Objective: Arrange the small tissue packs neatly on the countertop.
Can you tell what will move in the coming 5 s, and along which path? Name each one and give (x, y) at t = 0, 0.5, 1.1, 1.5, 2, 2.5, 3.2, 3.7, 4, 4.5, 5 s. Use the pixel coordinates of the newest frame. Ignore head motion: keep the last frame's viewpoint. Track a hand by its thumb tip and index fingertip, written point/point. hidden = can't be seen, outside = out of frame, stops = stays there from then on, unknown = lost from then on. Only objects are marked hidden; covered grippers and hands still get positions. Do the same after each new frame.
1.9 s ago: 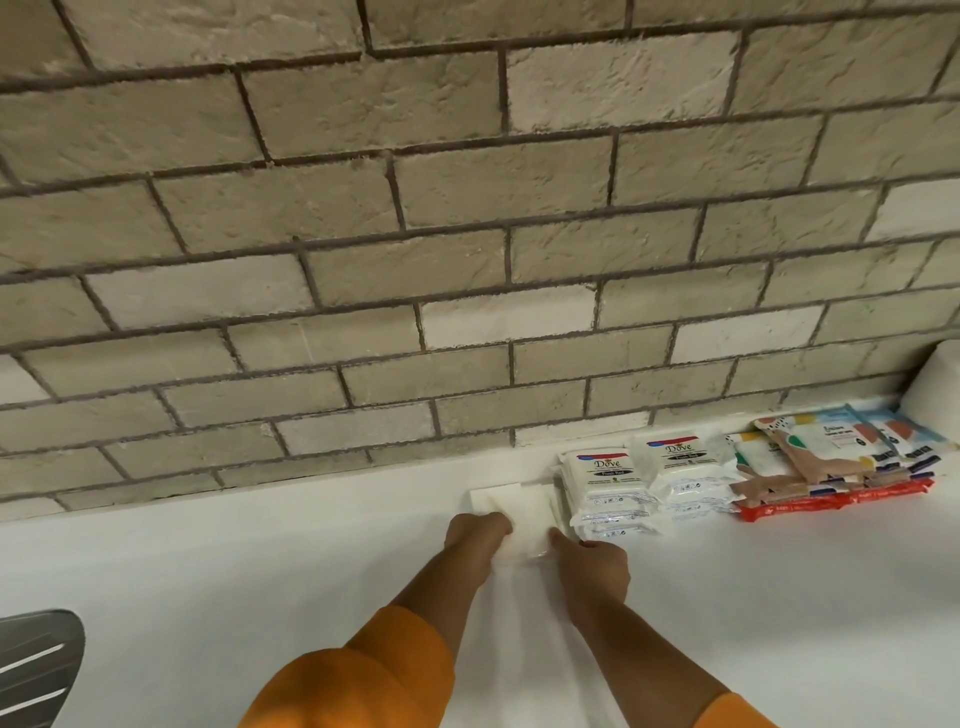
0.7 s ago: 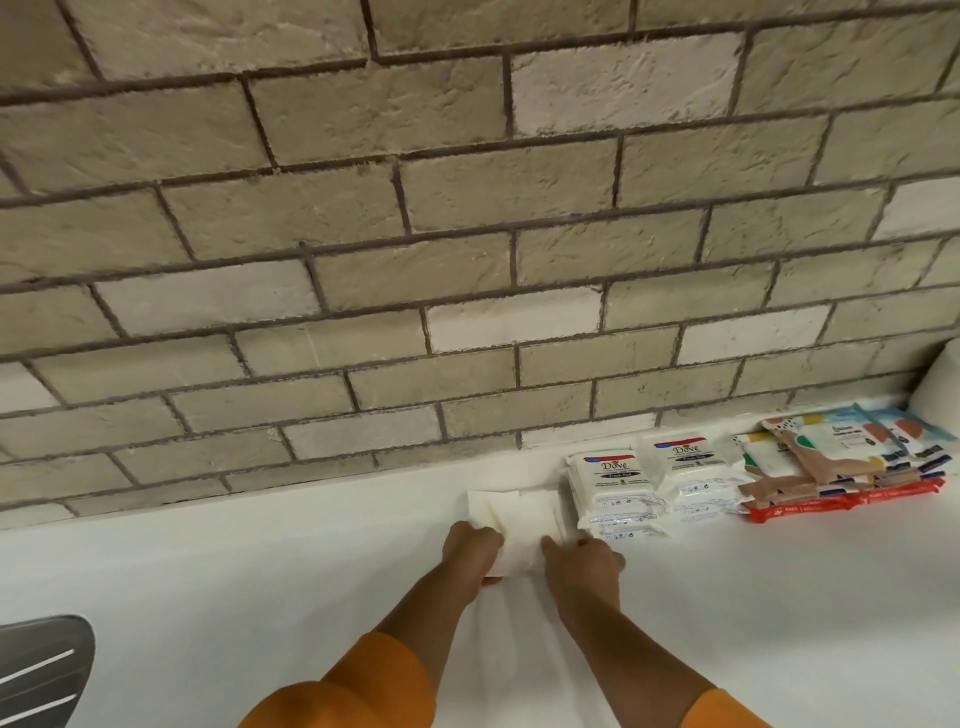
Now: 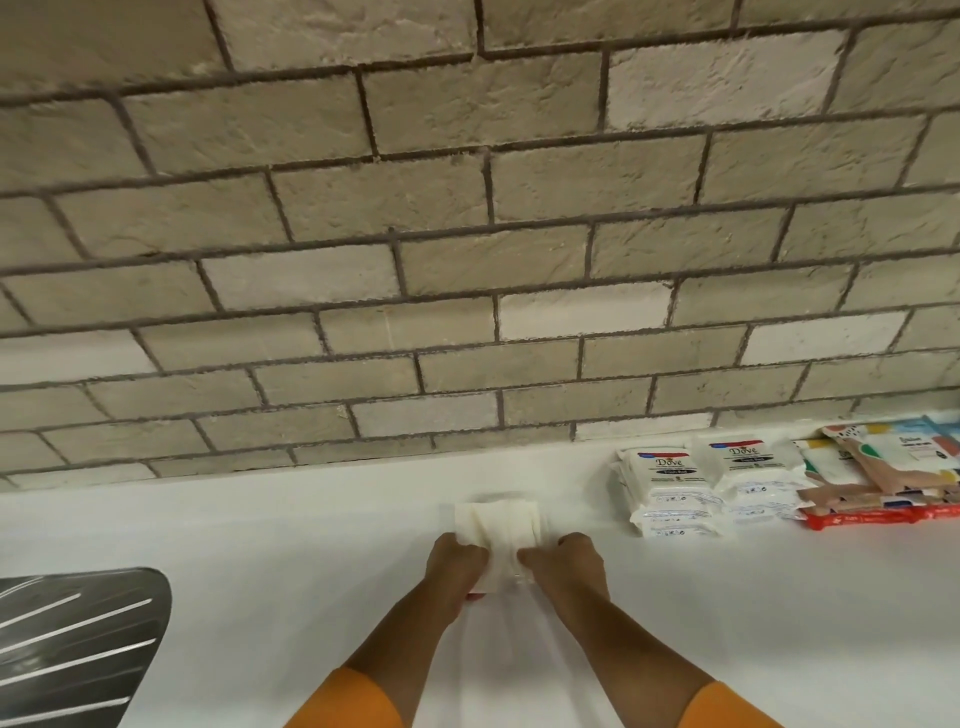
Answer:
small plain white tissue packs: (498, 540) (429, 551) (398, 538) (389, 538) (344, 542) (336, 544) (328, 541) (329, 540) (328, 540) (320, 541) (315, 543)
left hand: (486, 558)/(485, 550) (405, 567)/(406, 561) (363, 559)/(362, 549) (309, 557)/(298, 558) (290, 549)/(273, 550) (279, 541)/(266, 551) (285, 589)/(290, 547) (285, 585)/(286, 545) (284, 586)/(278, 543) (274, 589)/(270, 544) (274, 595)/(254, 537)
right hand: (519, 557)/(541, 559) (434, 566)/(459, 560) (405, 543)/(415, 537) (400, 544)/(403, 543) (352, 556)/(377, 537) (343, 541)/(381, 528) (343, 582)/(343, 546) (346, 576)/(345, 541) (347, 577)/(342, 541) (337, 576)/(335, 546) (326, 579)/(334, 533)

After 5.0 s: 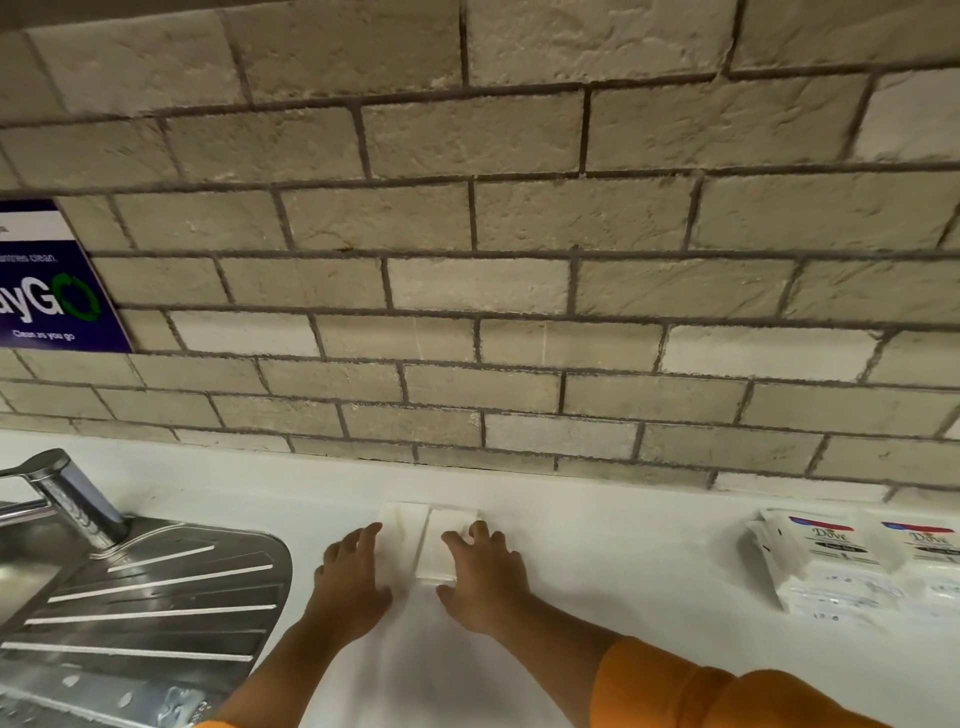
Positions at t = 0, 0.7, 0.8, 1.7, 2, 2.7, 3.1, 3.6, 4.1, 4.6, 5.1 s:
stacked white Dove tissue packs: (870, 564) (870, 564) (870, 564) (873, 569) (864, 566) (785, 559) (695, 553) (609, 540) (615, 540) (617, 539) (603, 535)
left hand: (390, 589)/(373, 527) (624, 654)/(616, 628) (678, 665)/(658, 639) (881, 551)/(846, 575) (876, 550)/(838, 567) (770, 542)/(735, 556) (670, 537)/(641, 550) (575, 517)/(559, 535) (606, 551)/(581, 534) (577, 587)/(565, 541) (562, 576)/(550, 539)
right hand: (441, 585)/(450, 538) (688, 681)/(686, 648) (751, 686)/(755, 660) (955, 542)/(926, 578) (943, 544)/(910, 575) (846, 536)/(820, 576) (743, 534)/(737, 569) (652, 525)/(646, 558) (677, 518)/(686, 537) (674, 526)/(674, 529) (657, 522)/(655, 529)

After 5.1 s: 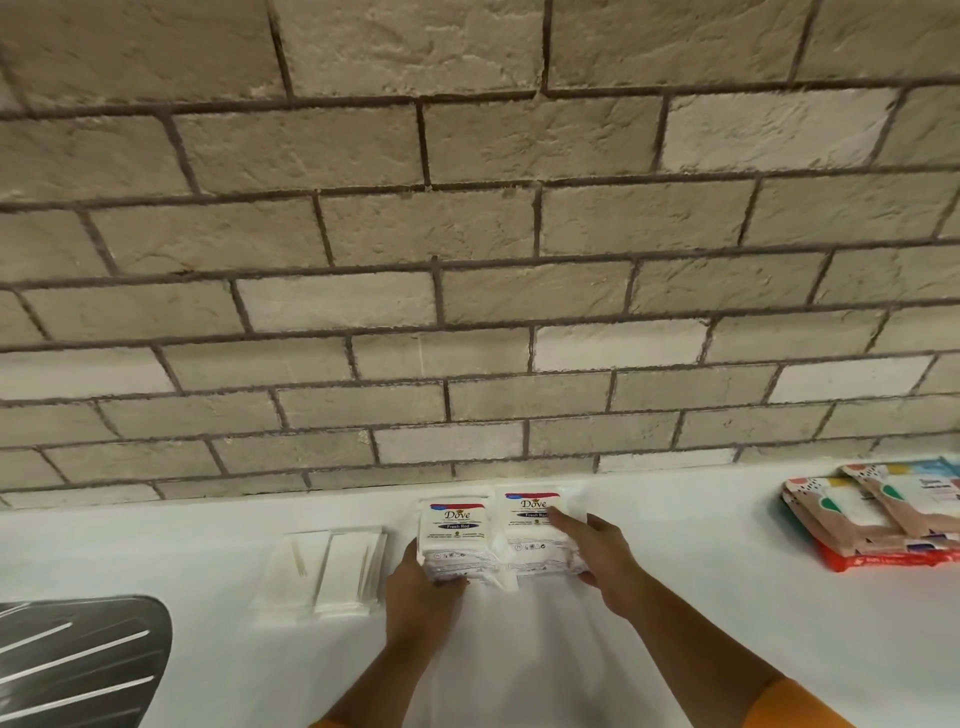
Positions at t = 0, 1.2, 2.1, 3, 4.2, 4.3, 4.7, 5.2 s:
stack of colorful wet wipe packs: (882, 513) (882, 513) (882, 513) (882, 513) (873, 514) (875, 514) (877, 514) (849, 517)
left hand: (465, 580)/(451, 546) (480, 576)/(460, 549) (465, 600)/(445, 584) (844, 646)/(832, 634) (943, 500)/(852, 517) (947, 498)/(858, 514) (941, 506)/(858, 516) (890, 510)/(808, 523)
right hand: (547, 513)/(548, 519) (549, 561)/(563, 524) (586, 588)/(611, 536) (910, 652)/(903, 623) outside outside outside (931, 503)/(934, 525)

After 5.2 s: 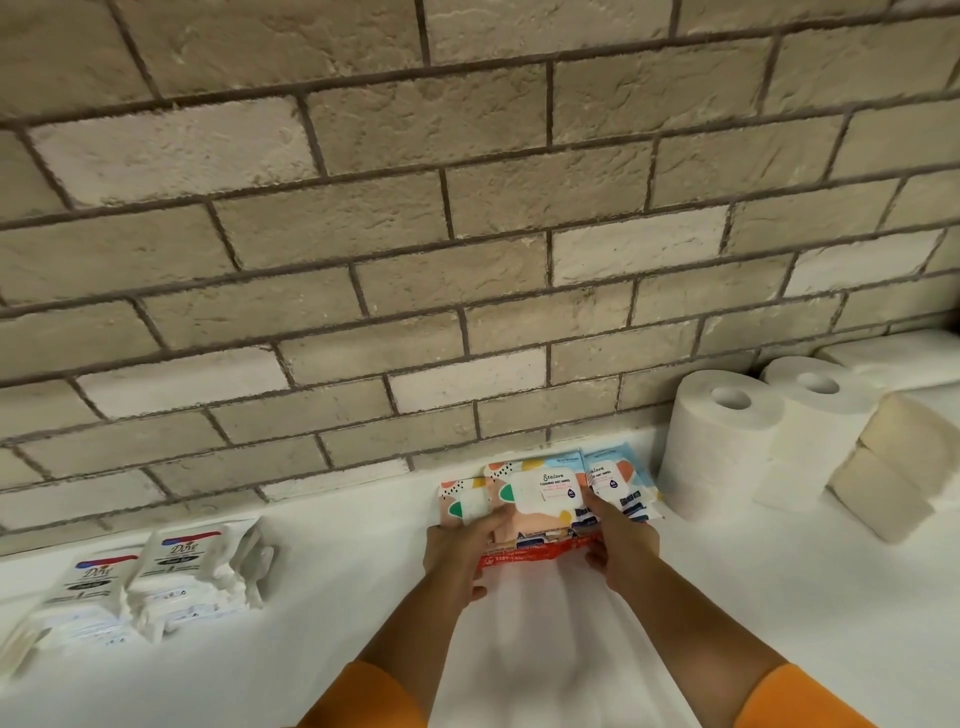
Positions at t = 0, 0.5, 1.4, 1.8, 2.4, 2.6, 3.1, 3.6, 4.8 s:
stack of colorful wet wipe packs: (546, 506) (465, 522) (426, 530) stops
pair of white paper rolls: (765, 438) (765, 438) (765, 438) (765, 438) (765, 438) (765, 438) (765, 438) (765, 438) (721, 439)
left hand: (513, 507)/(471, 524) (419, 528)/(390, 545) (361, 581)/(342, 540) (368, 576)/(346, 540) (357, 638)/(337, 625) (388, 672)/(371, 649) (473, 725)/(469, 697) (683, 654)/(652, 615) (758, 493)/(642, 457)
right hand: (575, 490)/(592, 509) (495, 510)/(517, 526) (499, 554)/(529, 517) (484, 566)/(489, 534) (511, 602)/(526, 547) (524, 623)/(536, 573) (559, 713)/(571, 660) (774, 618)/(781, 576) (801, 490)/(800, 441)

